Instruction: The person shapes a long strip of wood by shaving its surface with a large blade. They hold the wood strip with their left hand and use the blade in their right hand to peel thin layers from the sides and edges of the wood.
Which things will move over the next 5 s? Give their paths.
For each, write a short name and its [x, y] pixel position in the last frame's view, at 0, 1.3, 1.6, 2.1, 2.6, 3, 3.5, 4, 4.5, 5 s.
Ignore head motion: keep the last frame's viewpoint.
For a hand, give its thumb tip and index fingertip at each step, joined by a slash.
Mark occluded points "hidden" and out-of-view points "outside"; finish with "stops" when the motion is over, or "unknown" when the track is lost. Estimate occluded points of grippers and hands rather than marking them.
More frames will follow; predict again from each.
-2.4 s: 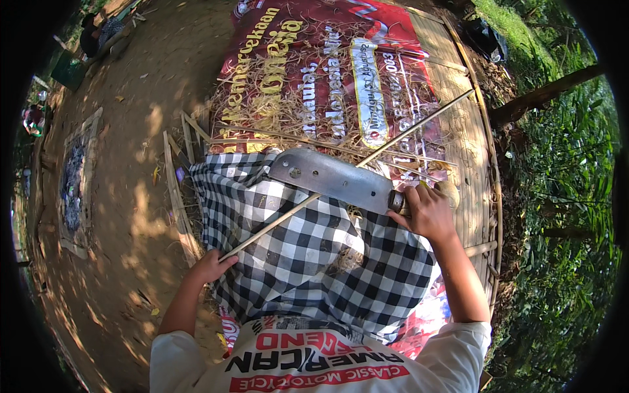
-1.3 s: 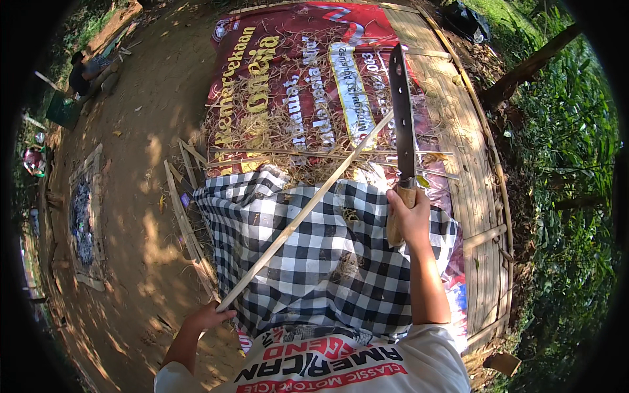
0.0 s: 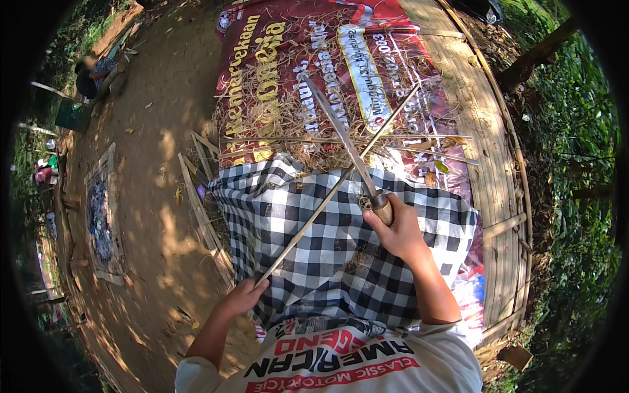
large cleaver blade with wooden handle: [354, 155] [340, 204] [356, 199] [395, 165] [376, 159] [359, 170] [411, 128] [434, 114] [489, 129] [440, 118]
long pale bamboo strip: [337, 187] [335, 193] [339, 192] [344, 185] [345, 184] [346, 183] [346, 186] [347, 185] [333, 169] [333, 173]
left hand: [266, 281]/[261, 289] [271, 275]/[267, 282] [273, 274]/[269, 280] [274, 271]/[266, 283] [272, 273]/[265, 282] [271, 270]/[262, 282] [270, 267]/[261, 281] [268, 267]/[262, 281] [268, 260]/[262, 280] [271, 259]/[260, 280]
right hand: [366, 216]/[380, 208] [375, 223]/[393, 204] [392, 219]/[410, 199] [422, 200]/[440, 179] [402, 188]/[425, 172] [385, 200]/[409, 183] [427, 165]/[448, 154] [449, 152]/[469, 154] [485, 150]/[483, 168] [439, 165]/[437, 179]

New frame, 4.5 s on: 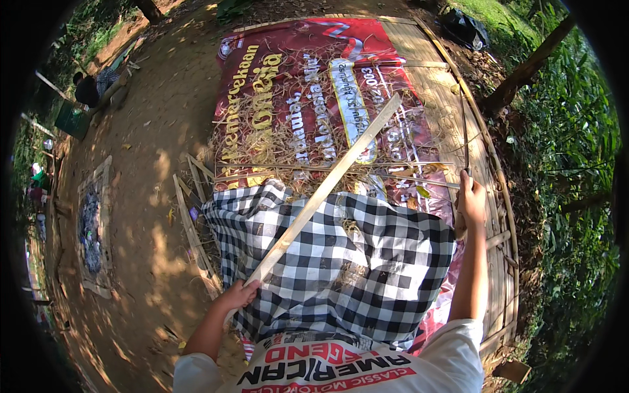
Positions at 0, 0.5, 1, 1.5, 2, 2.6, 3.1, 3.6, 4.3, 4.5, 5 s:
large cleaver blade with wooden handle: [465, 152] [415, 145] [291, 228] [317, 223] [445, 144] [324, 204] [384, 145] [297, 208] [371, 199] [375, 202] [390, 183]
long pale bamboo strip: [320, 196] [320, 199] [315, 211] [319, 212] [323, 202] [321, 202] [318, 205] [316, 204] [312, 228] [311, 233] [320, 221]
left hand: [258, 279]/[251, 298] [260, 278]/[250, 297] [263, 281]/[251, 297] [264, 282]/[252, 298] [266, 281]/[255, 295] [263, 282]/[251, 300] [265, 282]/[253, 296] [264, 283]/[253, 297] [259, 277]/[248, 288] [259, 276]/[245, 287] [261, 284]/[251, 278]
right hand: [462, 172]/[461, 189] [414, 187]/[414, 200] [315, 252]/[335, 237] [343, 241]/[362, 222] [446, 173]/[461, 179] [346, 237]/[368, 225] [390, 180]/[411, 179] [338, 242]/[341, 228] [366, 243]/[367, 235] [370, 244]/[374, 239] [401, 222]/[399, 227]

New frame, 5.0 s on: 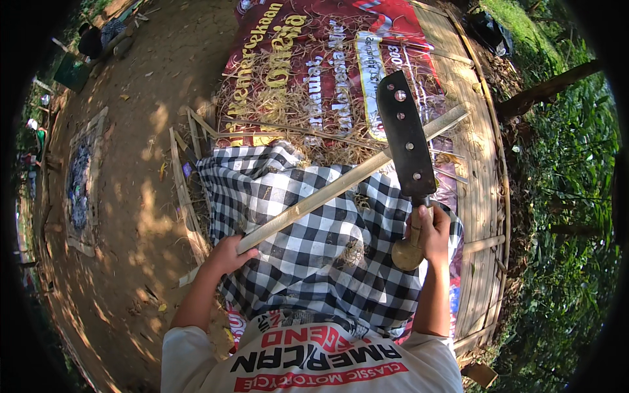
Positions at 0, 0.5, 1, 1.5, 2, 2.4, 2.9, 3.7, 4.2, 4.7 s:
large cleaver blade with wooden handle: [414, 165] [432, 174] [403, 190] [416, 181] [433, 175] [425, 173] [373, 198] [380, 197] [428, 176] [372, 208]
right hand: [419, 207]/[414, 212] [432, 208]/[424, 218] [407, 223]/[402, 229] [427, 219]/[422, 228] [432, 212]/[421, 222] [424, 209]/[415, 217] [382, 234]/[378, 238] [398, 227]/[382, 240] [431, 215]/[419, 222] [390, 238]/[377, 252]

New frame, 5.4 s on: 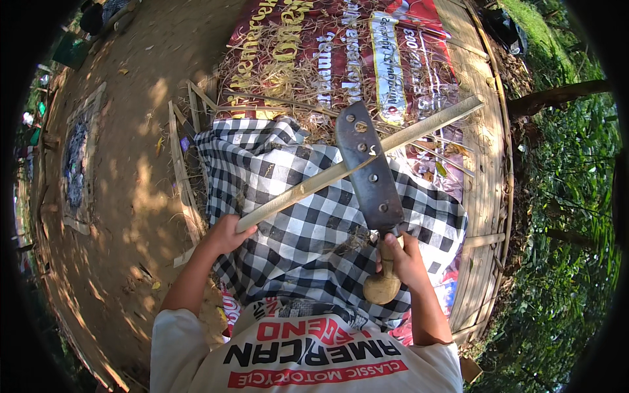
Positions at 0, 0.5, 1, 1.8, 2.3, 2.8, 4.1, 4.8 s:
large cleaver blade with wooden handle: [376, 195] [374, 196] [363, 201] [351, 206] [367, 198] [342, 205] [331, 216] [316, 224]
right hand: [387, 233]/[380, 240] [387, 234]/[373, 250] [371, 240]/[364, 251] [361, 244]/[358, 251] [389, 235]/[362, 249] [363, 236]/[350, 252] [346, 251]/[345, 260] [339, 257]/[340, 265]

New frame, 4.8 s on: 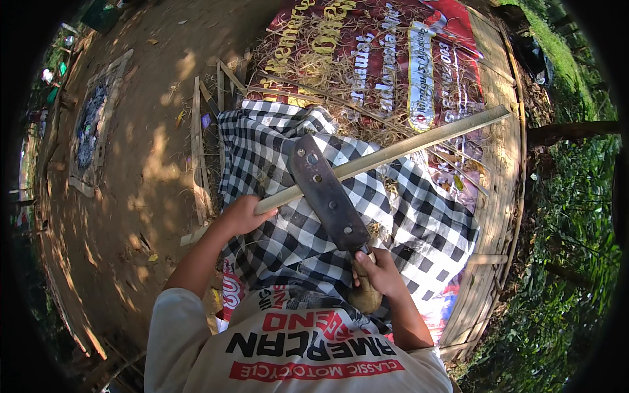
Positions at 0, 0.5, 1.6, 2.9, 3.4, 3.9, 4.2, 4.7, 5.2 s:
large cleaver blade with wooden handle: [337, 216] [451, 191] [426, 177] [469, 192] [393, 193] [352, 185] [347, 178] [360, 182] [467, 156]
long pale bamboo strip: [352, 168] [358, 170] [361, 168] [320, 134] [350, 178] [351, 166] [347, 166] [352, 171] [351, 176]
left hand: [275, 213]/[263, 213] [272, 216]/[260, 207] [275, 214]/[258, 199] [237, 193]/[222, 188] [277, 229]/[272, 226] [278, 229]/[272, 231] [280, 228]/[276, 226] stops
right hand: [356, 253]/[354, 260] [433, 227]/[425, 233] [426, 215]/[419, 227] [453, 232]/[442, 236] [392, 251]/[398, 236] [367, 239]/[386, 217] [369, 218]/[386, 198] [389, 216]/[405, 196] [463, 195]/[475, 192]

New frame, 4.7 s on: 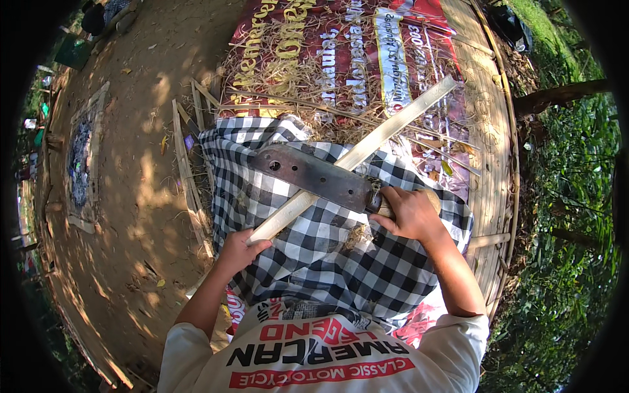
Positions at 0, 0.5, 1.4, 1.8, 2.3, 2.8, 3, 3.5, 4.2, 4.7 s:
large cleaver blade with wooden handle: [339, 187] [449, 142] [347, 169] [381, 170] [490, 151] [321, 166] [320, 167] [369, 158] [353, 153] [344, 160]
long pale bamboo strip: [332, 175] [332, 180] [333, 177] [335, 182] [345, 172] [329, 153] [331, 155] [334, 161] [336, 156] [338, 156]
left hand: [270, 244]/[266, 237] [271, 243]/[266, 238] [268, 244]/[265, 237] [271, 244]/[266, 238] [268, 244]/[263, 246] [251, 242]/[245, 258] [253, 242]/[245, 259] [257, 240]/[248, 257] stops
right hand: [373, 217]/[388, 194] [450, 184]/[463, 178] [379, 199]/[397, 183] [414, 198]/[429, 181] [485, 186]/[492, 189] [351, 203]/[369, 184] [352, 201]/[373, 183] [400, 188]/[417, 168] [385, 180]/[407, 164] [380, 186]/[399, 168]

